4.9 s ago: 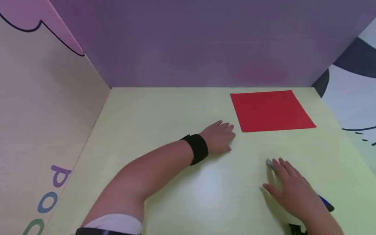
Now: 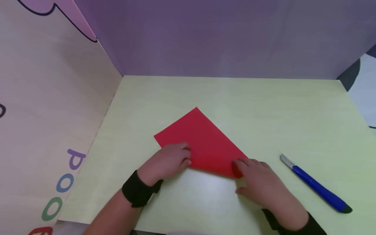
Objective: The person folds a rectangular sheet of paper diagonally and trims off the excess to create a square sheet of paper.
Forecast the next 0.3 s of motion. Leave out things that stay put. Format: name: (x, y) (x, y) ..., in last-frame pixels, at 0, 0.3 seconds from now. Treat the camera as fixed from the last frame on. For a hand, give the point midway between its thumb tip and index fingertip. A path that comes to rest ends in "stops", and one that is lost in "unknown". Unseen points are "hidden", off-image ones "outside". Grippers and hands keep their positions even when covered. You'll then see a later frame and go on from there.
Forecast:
left hand: (189, 166) (189, 154)
right hand: (235, 177) (242, 173)

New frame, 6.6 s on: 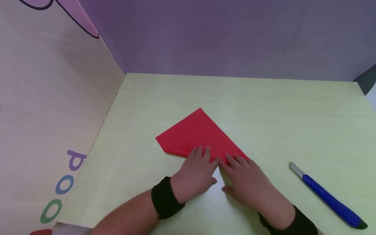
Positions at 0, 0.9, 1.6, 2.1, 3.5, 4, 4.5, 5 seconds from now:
left hand: (217, 174) (210, 178) (200, 176) (199, 178) stops
right hand: (222, 179) (224, 178) (221, 180) (211, 180) (217, 181) (228, 182) (236, 183) (240, 184)

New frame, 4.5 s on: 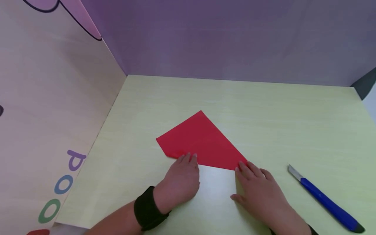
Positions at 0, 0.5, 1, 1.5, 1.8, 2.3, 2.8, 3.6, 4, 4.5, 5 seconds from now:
right hand: (235, 185) (238, 186) (249, 189) (252, 188) (249, 185) (217, 184) stops

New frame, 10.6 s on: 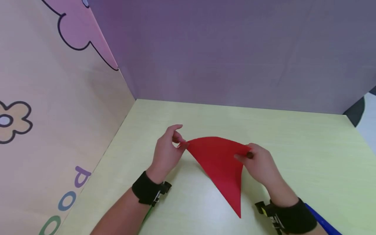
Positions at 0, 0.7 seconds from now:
red sheet of paper: (220, 163) (225, 155)
left hand: (186, 135) (192, 141)
right hand: (238, 155) (240, 146)

